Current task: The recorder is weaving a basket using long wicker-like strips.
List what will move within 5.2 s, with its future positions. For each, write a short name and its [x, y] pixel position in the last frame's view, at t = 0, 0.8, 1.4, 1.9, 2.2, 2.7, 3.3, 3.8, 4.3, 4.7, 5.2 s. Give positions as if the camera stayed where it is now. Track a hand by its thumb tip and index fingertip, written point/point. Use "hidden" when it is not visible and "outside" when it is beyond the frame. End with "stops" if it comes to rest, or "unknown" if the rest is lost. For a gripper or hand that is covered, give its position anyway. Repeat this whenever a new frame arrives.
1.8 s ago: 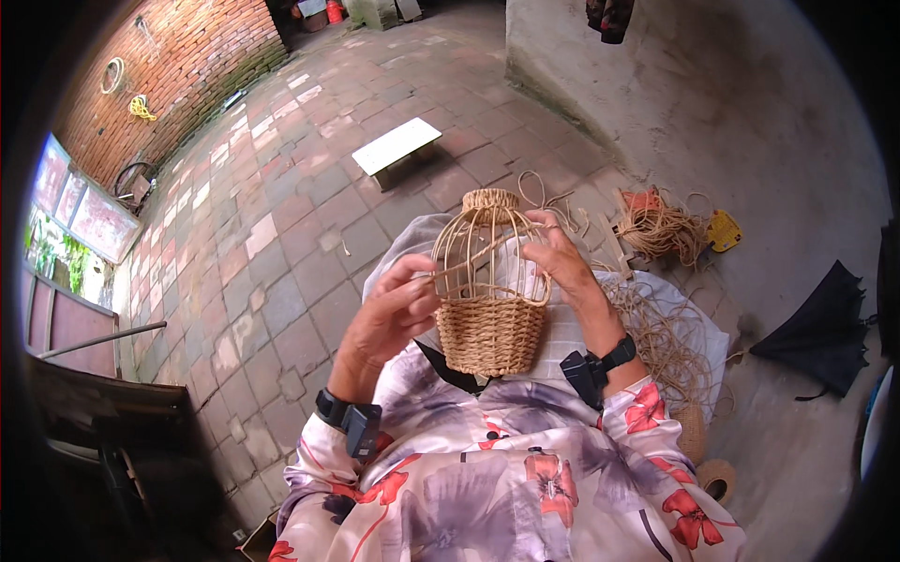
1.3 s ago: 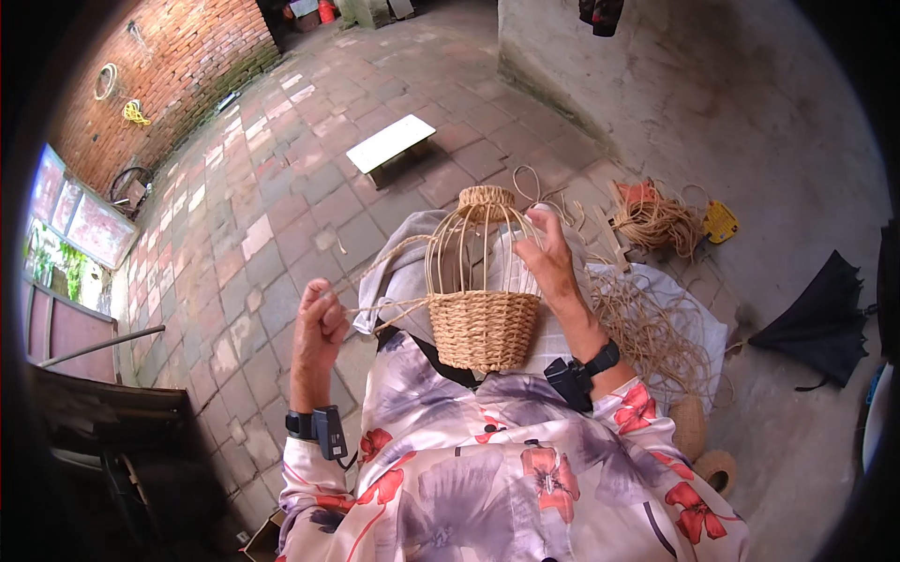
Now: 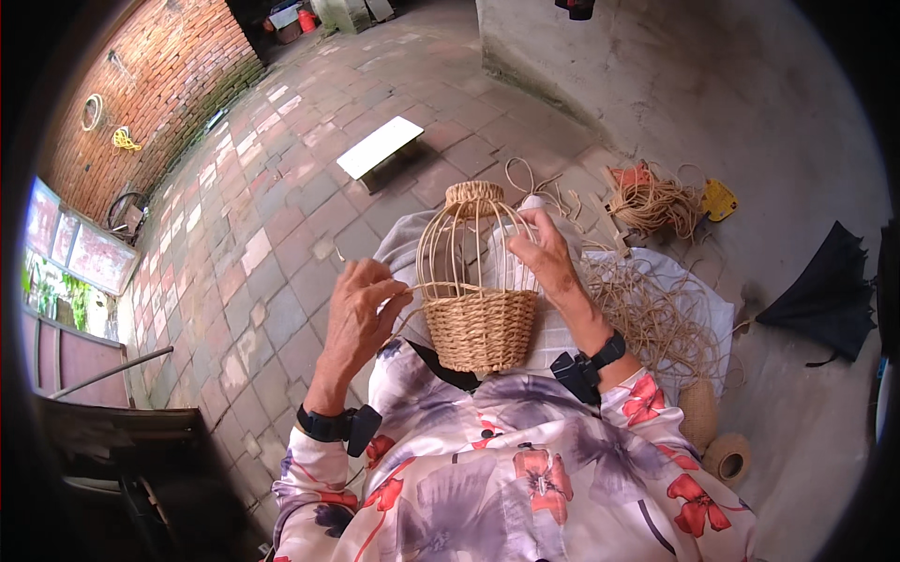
long tan weaving strip: [419, 287] [386, 250] [475, 227] [400, 263] [443, 245] [392, 274] [419, 201] [363, 251] [370, 292] [384, 204] [451, 265]
left hand: [407, 300]/[406, 287] [450, 253]/[450, 246] [447, 262]/[455, 238] [371, 283]/[379, 288] [440, 255]/[439, 242] [343, 301]/[334, 292] [415, 252]/[415, 239] [299, 286]/[298, 284] [350, 274]/[353, 275] [451, 247]/[449, 229] [432, 252]/[430, 244]
right hand: [512, 241]/[517, 224] [522, 240]/[521, 224] [504, 238]/[511, 209] [516, 239]/[517, 217] [516, 243]/[515, 223] [518, 243]/[516, 220] [490, 222]/[507, 199] [490, 238]/[500, 196] [512, 239]/[519, 204] [509, 245]/[516, 209] [538, 241]/[539, 207]

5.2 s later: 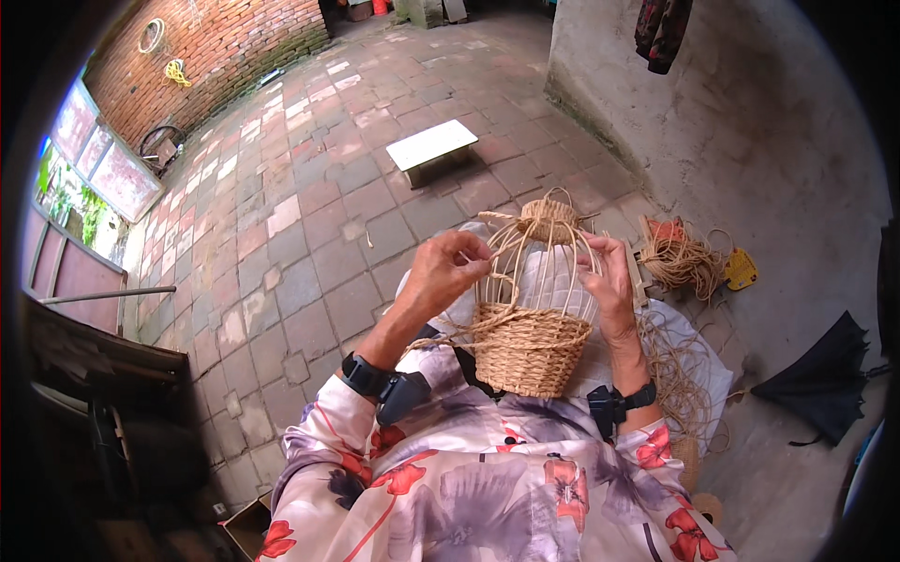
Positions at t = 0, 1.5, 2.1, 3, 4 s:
partly woven wicker basket: [534, 303] [529, 298] [503, 292] [531, 282] [531, 281]
long tan weaving strip: [498, 280] [422, 298] [413, 295] [398, 378] [496, 258]
left hand: [483, 263]/[482, 254] [379, 309]/[384, 318] [399, 299]/[399, 304] [493, 350]/[515, 332] [520, 260]/[532, 256]
right hand: [585, 275]/[592, 243] [582, 267]/[585, 246] [583, 256]/[579, 246] [565, 253]/[580, 234] [571, 255]/[580, 242]

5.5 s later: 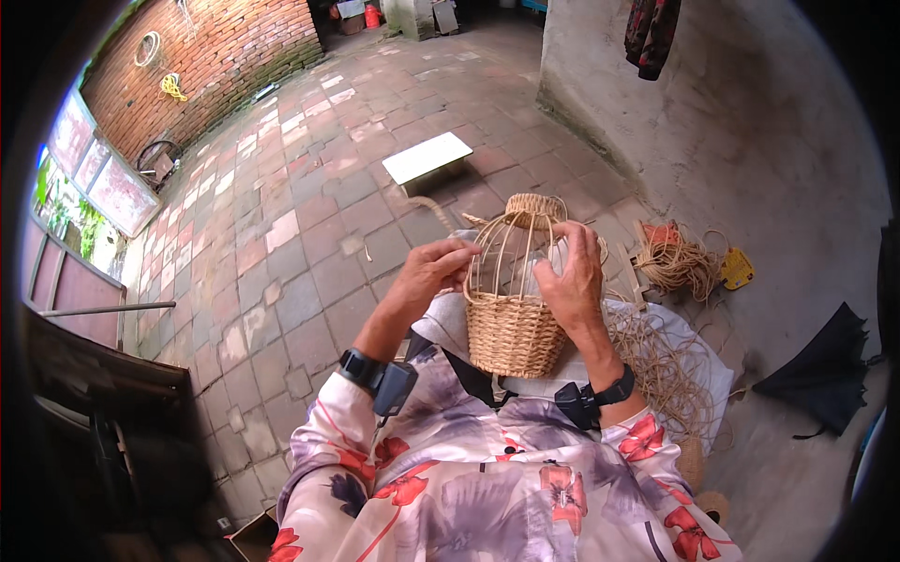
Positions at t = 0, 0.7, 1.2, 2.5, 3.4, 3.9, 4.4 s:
long tan weaving strip: [439, 214] [468, 193] [528, 246] [481, 284] [405, 298] [530, 288] [491, 266]
left hand: [465, 251]/[477, 254] [486, 212]/[493, 220] [506, 254]/[513, 235] [467, 270]/[468, 253] [487, 285]/[484, 293] [500, 283]/[495, 270] [472, 290]/[467, 273]
right hand: [546, 262]/[559, 230] [557, 271]/[566, 255] [556, 272]/[562, 255] [566, 282]/[570, 254] [574, 271]/[585, 257] [536, 269]/[556, 238] [540, 271]/[558, 241]

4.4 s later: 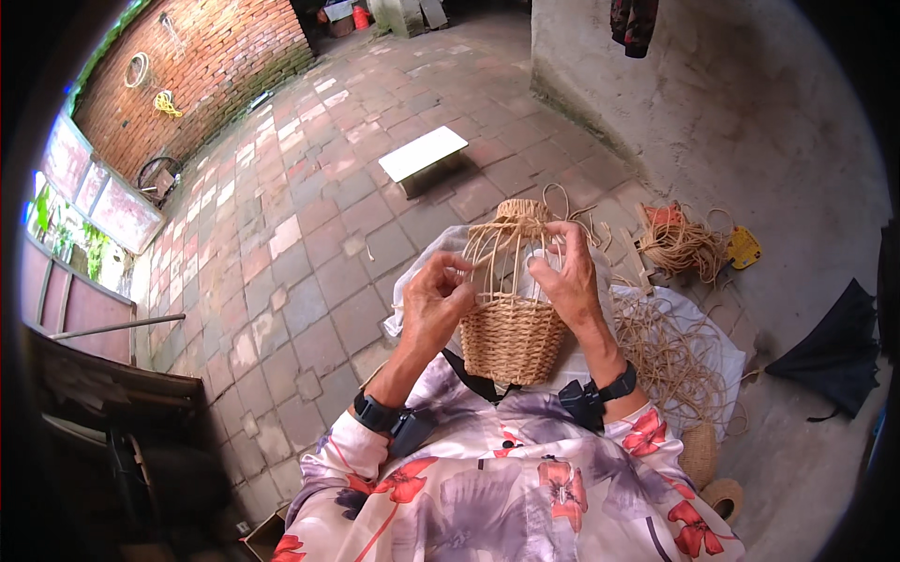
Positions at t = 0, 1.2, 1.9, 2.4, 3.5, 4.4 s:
long tan weaving strip: [485, 259] [475, 276] [440, 224] [436, 228] [493, 271] [521, 268]
left hand: [468, 283]/[462, 267] [453, 270]/[463, 271] [488, 267]/[485, 252] [429, 286]/[431, 291] [466, 287]/[460, 267] [475, 283]/[480, 272]
right hand: [536, 260]/[553, 228] [549, 265]/[561, 235] stops

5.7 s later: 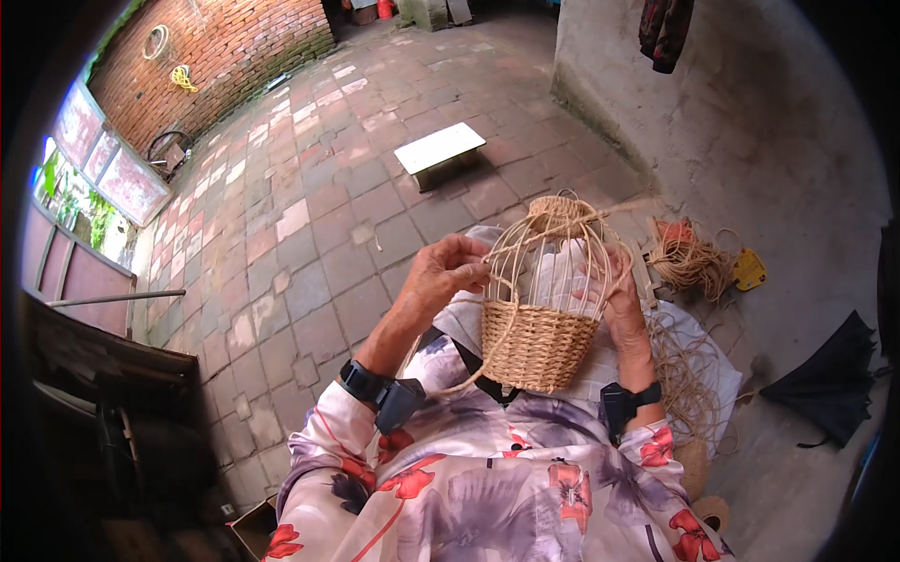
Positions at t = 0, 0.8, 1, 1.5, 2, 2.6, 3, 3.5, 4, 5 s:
long tan weaving strip: [503, 330] [503, 344] [509, 337] [451, 292] [416, 359] [447, 315] [447, 312] [467, 299] [567, 298] [525, 273]
left hand: [485, 266]/[488, 253] [445, 272]/[447, 265] [482, 271]/[480, 270] [438, 287]/[436, 297] [436, 298]/[439, 286] [415, 332]/[421, 341] [414, 316]/[416, 308] [448, 306]/[451, 296] [554, 279]/[549, 247] [523, 253]/[533, 246]
right hand: [604, 286]/[604, 245] [601, 271]/[591, 242] [604, 270]/[590, 243] [598, 270]/[589, 246] [601, 267]/[590, 247] [599, 269]/[588, 246] [610, 278]/[592, 250] [600, 268]/[596, 250] [567, 254]/[596, 232] [561, 265]/[585, 237]

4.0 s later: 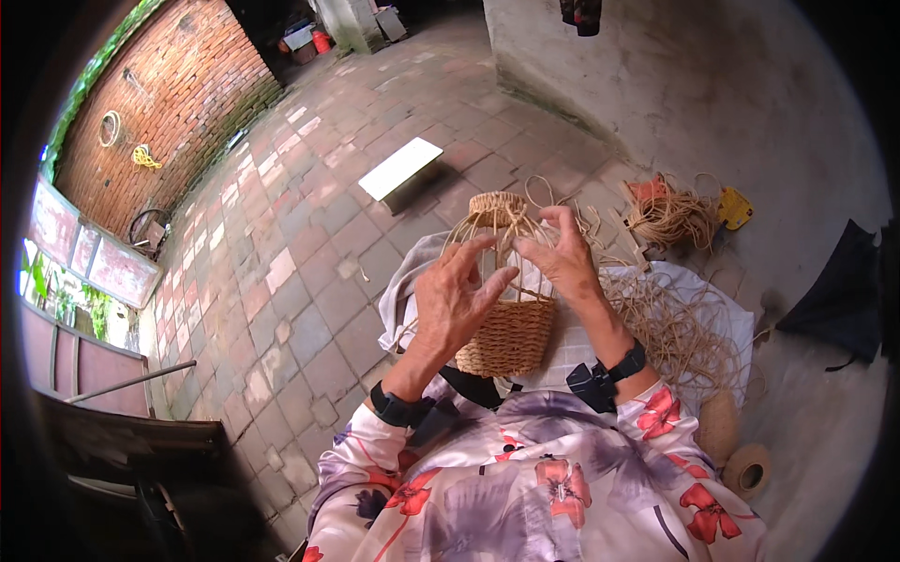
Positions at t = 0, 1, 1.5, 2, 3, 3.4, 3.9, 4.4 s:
long tan weaving strip: [523, 289] [478, 275] [470, 286] [443, 301] hidden hidden hidden [423, 328]
left hand: [505, 274]/[492, 245] [471, 256]/[479, 247] [454, 275]/[442, 239] [434, 295]/[438, 298] [445, 294]/[465, 251] [449, 307]/[449, 303] [466, 306]/[473, 297] [480, 352]/[481, 353]
right hand: [517, 246]/[545, 214] [513, 257]/[535, 222] [513, 258]/[535, 223] [517, 258]/[534, 228] [522, 260]/[534, 232] [536, 258]/[544, 230] [551, 240]/[562, 221] [533, 260]/[538, 226]

